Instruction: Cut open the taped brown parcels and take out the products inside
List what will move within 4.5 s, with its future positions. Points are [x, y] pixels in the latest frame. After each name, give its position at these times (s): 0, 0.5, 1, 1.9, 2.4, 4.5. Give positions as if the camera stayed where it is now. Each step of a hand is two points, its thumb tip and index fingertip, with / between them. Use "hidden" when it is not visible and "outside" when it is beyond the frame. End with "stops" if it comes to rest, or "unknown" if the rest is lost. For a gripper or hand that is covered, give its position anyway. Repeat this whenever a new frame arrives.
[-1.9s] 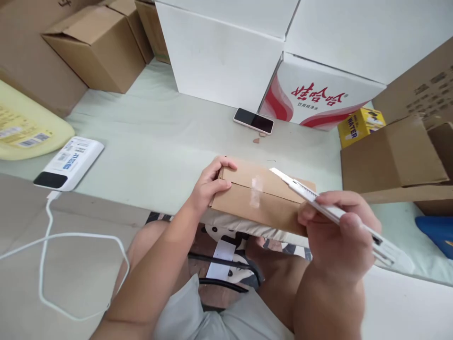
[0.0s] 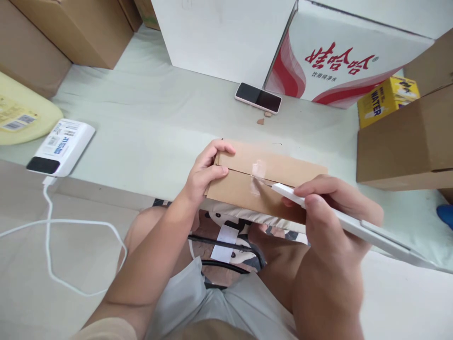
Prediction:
small brown cardboard parcel: [263, 181] [263, 181] [263, 181] [274, 187] [268, 184] [317, 198]
white utility knife: [347, 222] [339, 217] [339, 218] [402, 223] hidden [309, 187]
pink product box: hidden hidden hidden hidden [279, 170] [259, 177]
left hand: [228, 172]/[229, 155] [227, 173]/[229, 157] [227, 172]/[228, 157] [221, 158]/[229, 149] [229, 158]/[231, 159] [307, 177]/[289, 176]
right hand: [304, 193]/[293, 203] [291, 192]/[289, 204] [300, 190]/[296, 206] outside/[382, 210] [317, 196]/[313, 180] [337, 244]/[324, 210]

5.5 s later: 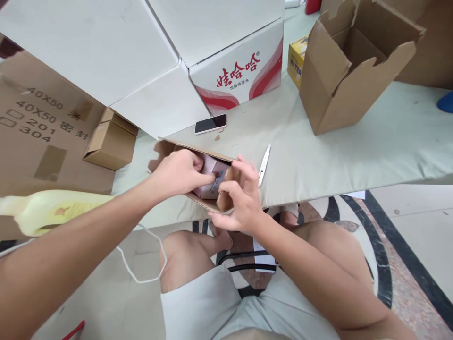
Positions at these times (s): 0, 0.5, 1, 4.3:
small brown cardboard parcel: [202, 175] [208, 159] [192, 140] [192, 140]
pink product box: [212, 178] [196, 203] [176, 235] [316, 66]
right hand: [208, 208]/[217, 190] [213, 192]/[212, 173] [213, 189]/[205, 178] [337, 58]/[326, 71]

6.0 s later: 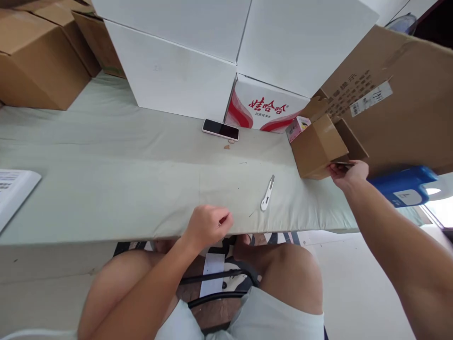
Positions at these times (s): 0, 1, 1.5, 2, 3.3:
small brown cardboard parcel: [326, 148] [314, 128] stops
larger taped brown parcel: [101, 42] [101, 42] [101, 42] hidden [208, 186]
left hand: [227, 213]/[215, 226] [214, 222]/[209, 233] [192, 209]/[198, 213] [183, 203]/[190, 212] [161, 184]/[166, 155]
right hand: [344, 158]/[345, 159] [247, 150]/[246, 148] [102, 106]/[93, 87] unknown

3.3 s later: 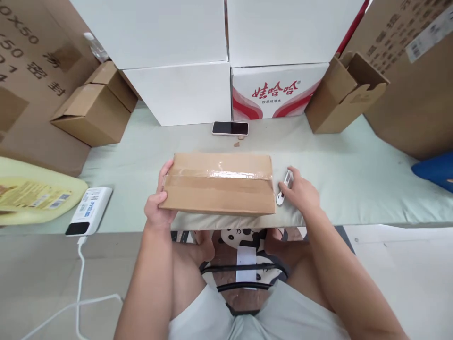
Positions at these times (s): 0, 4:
white utility knife: [285, 187] [400, 183]
right hand: [283, 182]/[288, 170] [389, 172]/[388, 172]

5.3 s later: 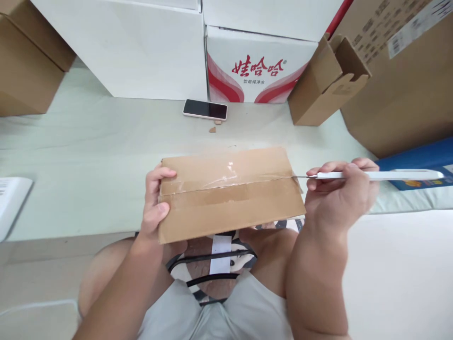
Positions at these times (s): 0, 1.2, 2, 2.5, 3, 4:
white utility knife: [375, 176] [356, 185] [298, 186] [272, 171] hidden hidden
larger taped brown parcel: [230, 193] [232, 195] [189, 199] [169, 175] [187, 183] [185, 220]
left hand: [169, 207]/[170, 177] [153, 197]/[174, 178] [104, 173]/[122, 167] [59, 153]/[94, 164] [109, 151]/[92, 169] [145, 236]/[155, 218]
right hand: [343, 168]/[355, 166] [353, 168]/[341, 169] [280, 169]/[278, 165] [265, 180]/[265, 167] [259, 169]/[255, 168] [241, 232]/[213, 232]

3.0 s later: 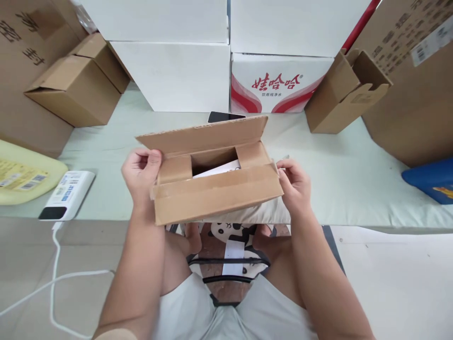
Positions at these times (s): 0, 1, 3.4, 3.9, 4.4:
larger taped brown parcel: [214, 178] [216, 204] [197, 197] [216, 199] [229, 151]
white Super Meal box: [218, 170] [218, 170] [350, 140] hidden [360, 278]
left hand: [162, 149]/[146, 163] [185, 213]/[189, 204] [93, 196]/[128, 205] [174, 228]/[164, 203] [202, 163]/[190, 150]
right hand: [276, 169]/[272, 168] [262, 216]/[237, 216] [371, 169]/[386, 148] unknown

